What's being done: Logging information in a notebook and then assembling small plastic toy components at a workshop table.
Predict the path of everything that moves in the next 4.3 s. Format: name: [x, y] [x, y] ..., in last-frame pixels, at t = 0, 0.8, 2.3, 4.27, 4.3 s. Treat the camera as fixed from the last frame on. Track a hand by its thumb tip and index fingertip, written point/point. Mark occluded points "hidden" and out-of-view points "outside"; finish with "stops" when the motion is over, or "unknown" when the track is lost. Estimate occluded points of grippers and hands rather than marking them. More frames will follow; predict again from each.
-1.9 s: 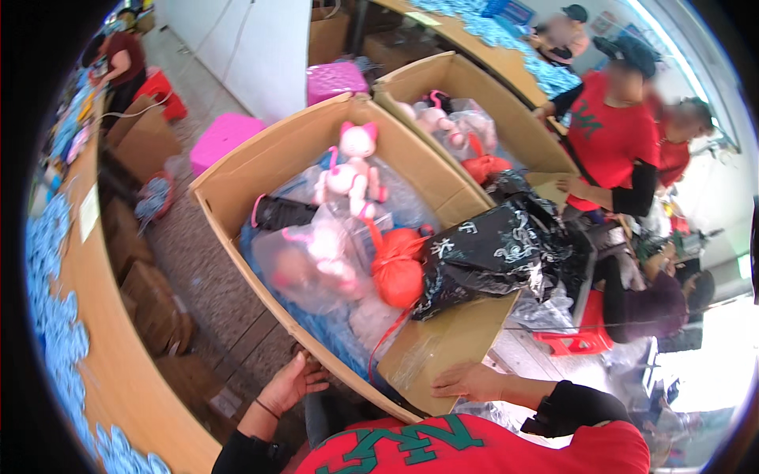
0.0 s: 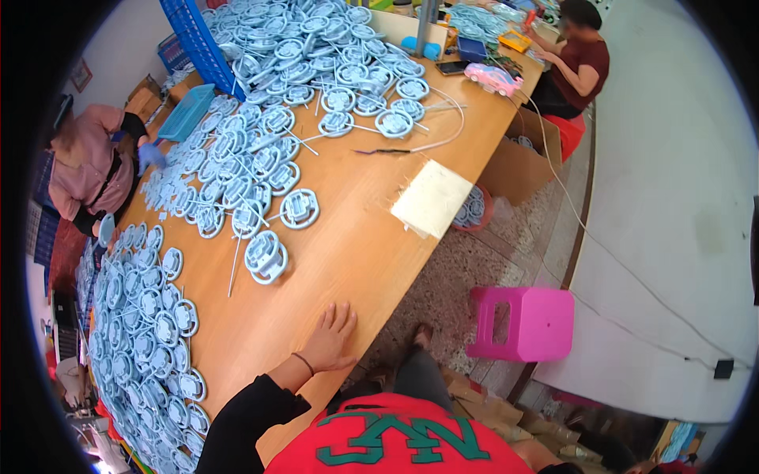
test cable with red and blue leads: [389, 152] [388, 139] [424, 97] stops
light blue toy steering wheel: [266, 254] [266, 254] [381, 153] hidden hidden
left hand: [356, 359]/[354, 315] [379, 187]/[371, 169] [378, 138]/[375, 137] [277, 147]/[289, 144] [284, 146]/[297, 145]
right hand: [488, 459]/[484, 457] [402, 152]/[398, 146] [424, 113]/[427, 115] [426, 123]/[419, 107] [425, 121]/[419, 104]

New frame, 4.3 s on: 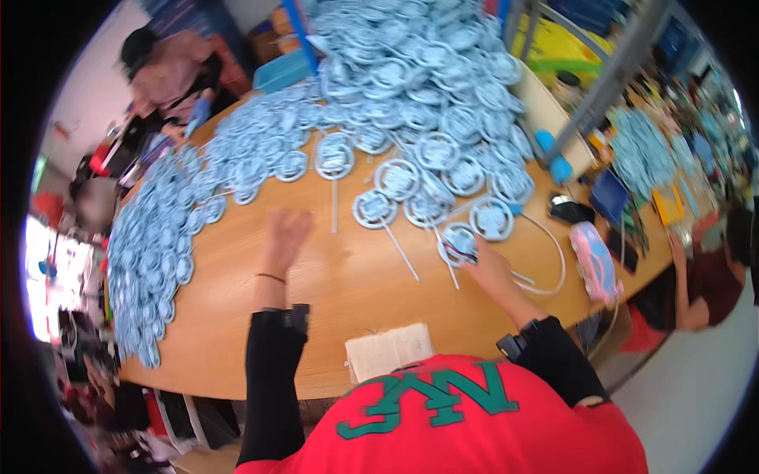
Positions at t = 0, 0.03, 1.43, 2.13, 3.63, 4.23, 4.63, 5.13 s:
test cable with red and blue leads: [467, 257] [470, 255] [407, 294] [406, 296] [410, 290] [407, 298] [388, 311] [439, 216]
light blue toy steering wheel: [458, 244] [462, 243] [390, 269] [383, 286] hidden hidden hidden hidden
light blue toy steering wheel: [491, 219] [491, 219] [491, 219] [491, 219] [383, 260] [388, 273] [369, 288] [232, 184]
left hand: [284, 211]/[302, 210] [293, 212]/[310, 215] [366, 286]/[378, 273] [362, 275]/[379, 271] [355, 276]/[364, 267] [367, 281]/[379, 270] [347, 285]/[371, 282] [242, 227]/[262, 219]
right hand: [465, 266]/[478, 240] [467, 263]/[481, 235] [417, 293]/[426, 288] [416, 302]/[423, 292] [424, 292]/[436, 288] [420, 299]/[432, 297] [398, 315]/[409, 310] [435, 225]/[444, 216]

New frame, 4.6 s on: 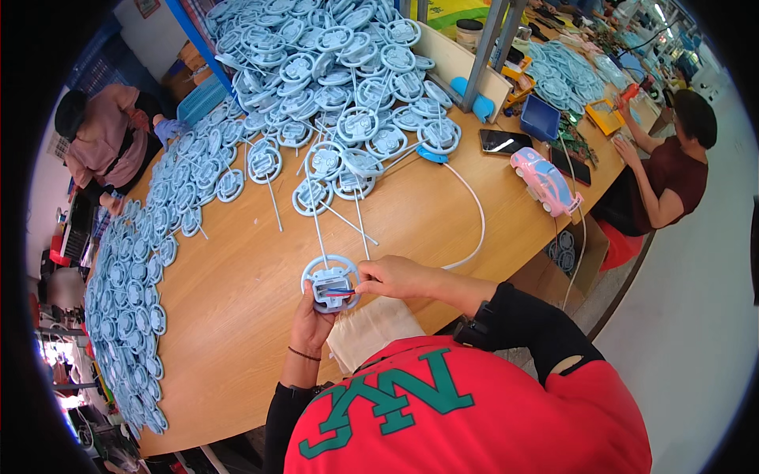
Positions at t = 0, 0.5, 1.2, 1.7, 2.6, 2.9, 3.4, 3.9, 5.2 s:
test cable with red and blue leads: [349, 292] [371, 188] [354, 206] [319, 275] [314, 296] [313, 305] [321, 303] [356, 217] [331, 262]
light blue toy steering wheel: [331, 283] [166, 227] hidden hidden hidden hidden hidden hidden hidden
light blue toy steering wheel: [352, 182] [352, 182] [346, 222] [301, 267] [309, 278] [300, 292] [305, 300] hidden hidden
light blue toy steering wheel: hidden hidden hidden [329, 218] [329, 218] [329, 218] [329, 218] [336, 215] [316, 277]
left hand: [303, 281]/[325, 271] [192, 263]/[209, 250] [307, 247]/[336, 234] [272, 285]/[276, 273] [277, 293]/[285, 280] [275, 303]/[286, 289] [279, 296]/[294, 289] [261, 298]/[243, 288] [285, 319]/[274, 301]
right hand: [359, 291]/[369, 284] [369, 198]/[376, 187] [349, 219]/[356, 214] [329, 270]/[343, 264] [322, 294]/[336, 290] [323, 305]/[334, 298] [330, 305]/[336, 298] [360, 230]/[350, 201] [324, 278]/[340, 250]

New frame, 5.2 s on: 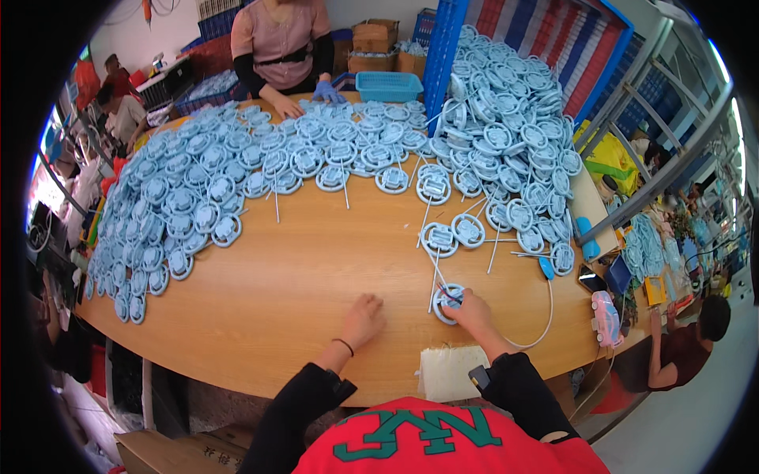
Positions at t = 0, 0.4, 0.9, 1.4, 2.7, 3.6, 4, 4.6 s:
test cable with red and blue leads: [454, 299] [445, 310] [459, 303] [459, 302] [450, 301] [430, 276] [446, 288] [439, 297]
light blue toy steering wheel: [449, 303] [437, 308] [446, 285] [449, 287] [375, 253] hidden hidden hidden
light blue toy steering wheel: [438, 239] [438, 239] [438, 239] [438, 239] [438, 239] [425, 261] [401, 267] [421, 286]
left hand: [385, 320]/[380, 299] [421, 314]/[423, 308] [421, 283]/[426, 282] [422, 281]/[428, 278] [347, 239]/[361, 238] [413, 282]/[412, 258] [387, 269]/[390, 267] [403, 278]/[411, 278]
right hand: [444, 307]/[463, 294] [443, 315]/[451, 300] [471, 305]/[475, 308] [470, 305]/[477, 303] [443, 305]/[449, 303] [430, 283]/[428, 291] [455, 293]/[461, 295] [446, 302]/[453, 301]

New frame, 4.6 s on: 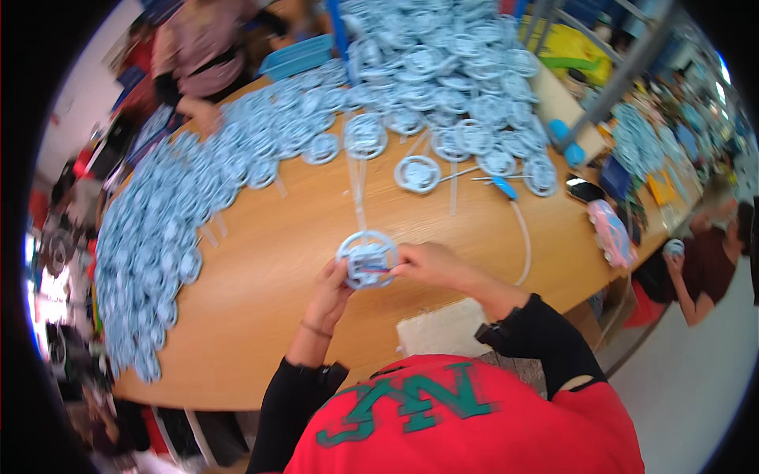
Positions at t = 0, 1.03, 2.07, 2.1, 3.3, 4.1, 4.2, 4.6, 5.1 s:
test cable with red and blue leads: [384, 269] [422, 202] [378, 249] [377, 250] [367, 262] [393, 264] [397, 266] [397, 269] [402, 264]
light blue toy steering wheel: [417, 174] [415, 174] [341, 239] [343, 239] [346, 258] [259, 174] stops
light blue toy steering wheel: [365, 136] [365, 136] [365, 136] [365, 136] [365, 136] [365, 136] [365, 136] [369, 161] [400, 230]
light blue toy steering wheel: hidden [359, 125] [359, 125] [359, 125] [359, 125] [359, 125] [359, 125] [370, 141] [392, 177]
left hand: [341, 260]/[353, 254] [241, 223]/[262, 214] [320, 243]/[329, 237] [320, 244]/[329, 238] [323, 251]/[344, 245] [290, 152]/[295, 150] [341, 146]/[333, 140] [384, 162]/[372, 141] [344, 143]/[341, 133]
right hand: [393, 273]/[404, 267] [421, 210]/[426, 198] [388, 253]/[398, 247] [389, 252]/[399, 246] [377, 267]/[386, 260] [397, 267]/[405, 265] stops

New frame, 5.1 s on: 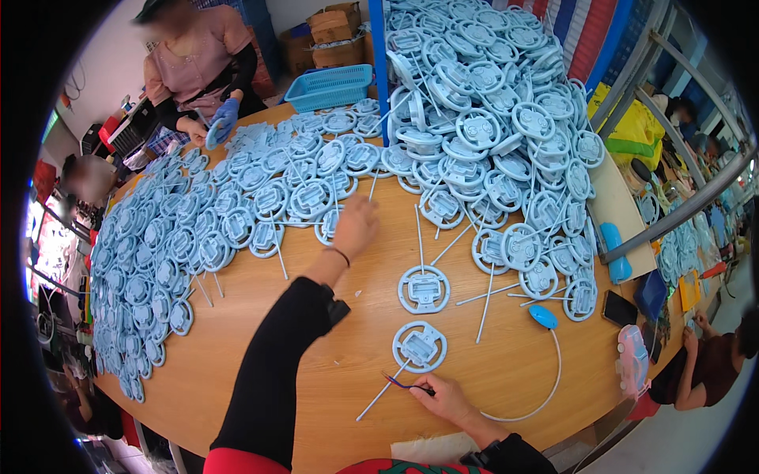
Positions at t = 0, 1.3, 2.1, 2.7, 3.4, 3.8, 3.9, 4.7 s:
test cable with red and blue leads: [415, 386] [422, 406] [422, 406] [422, 406] [422, 406] [422, 406] [422, 406] hidden
light blue toy steering wheel: hidden [376, 195] [394, 330] [322, 244] hidden hidden hidden hidden
left hand: [376, 221]/[374, 207] [360, 212]/[360, 200] [392, 339]/[397, 302] [297, 262]/[302, 232] [369, 197]/[359, 178] [318, 199]/[314, 185] [337, 184]/[335, 170] [391, 106]/[378, 107]
right hand: [413, 391]/[418, 386] [410, 377]/[412, 362] [386, 347]/[391, 320] [403, 315]/[413, 276] [466, 314]/[466, 300] [461, 314]/[464, 299] [460, 316]/[463, 299] [599, 191]/[601, 191]

